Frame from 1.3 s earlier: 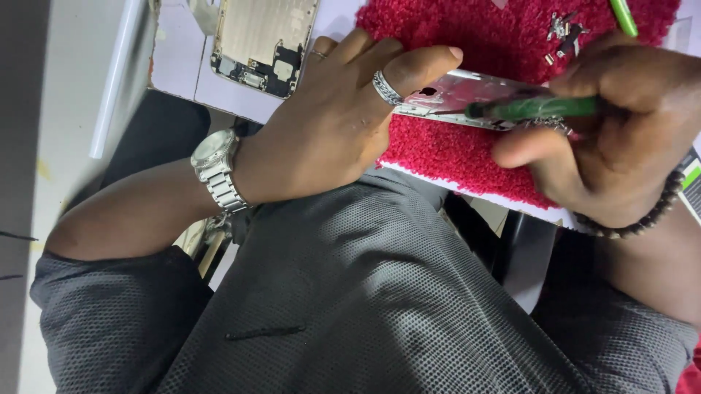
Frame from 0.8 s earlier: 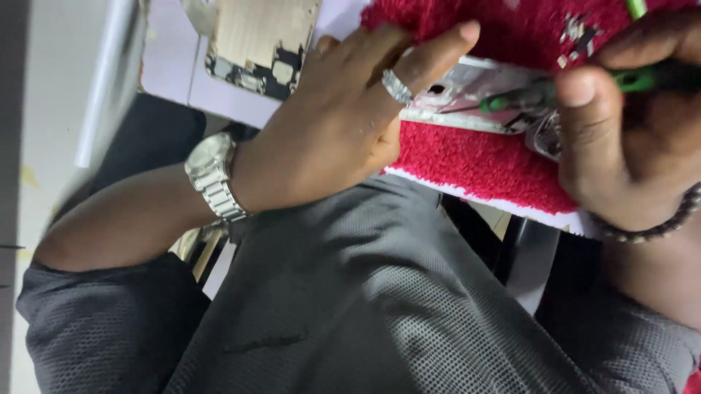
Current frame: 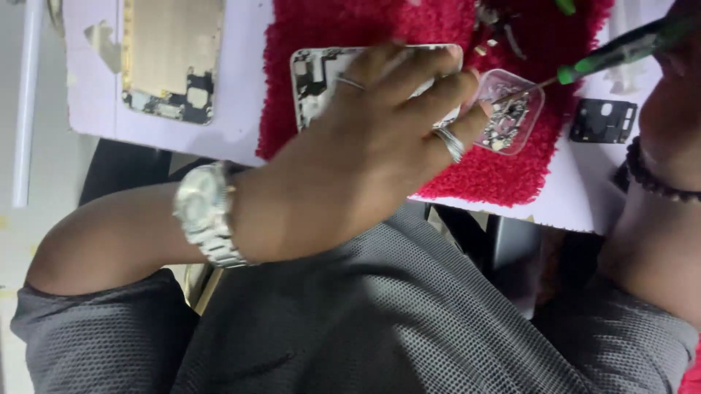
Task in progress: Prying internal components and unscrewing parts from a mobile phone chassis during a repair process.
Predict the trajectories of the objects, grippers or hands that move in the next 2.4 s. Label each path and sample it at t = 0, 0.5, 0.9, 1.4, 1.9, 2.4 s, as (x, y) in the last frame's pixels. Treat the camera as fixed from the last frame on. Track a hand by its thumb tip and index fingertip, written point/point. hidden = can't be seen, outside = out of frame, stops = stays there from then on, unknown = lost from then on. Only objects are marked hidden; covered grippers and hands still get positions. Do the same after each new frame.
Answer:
silver phone chassis: (372, 90) (372, 90) (383, 95) (361, 82) (368, 98) (379, 105)
green and black screwdriver: (608, 57) (577, 66) (544, 76) (472, 97) (438, 92) (422, 99)
left hand: (445, 142)/(479, 116) (489, 139)/(515, 138) (419, 136)/(381, 98) (350, 147)/(303, 14) (322, 109)/(327, 72) (295, 122)/(345, 88)

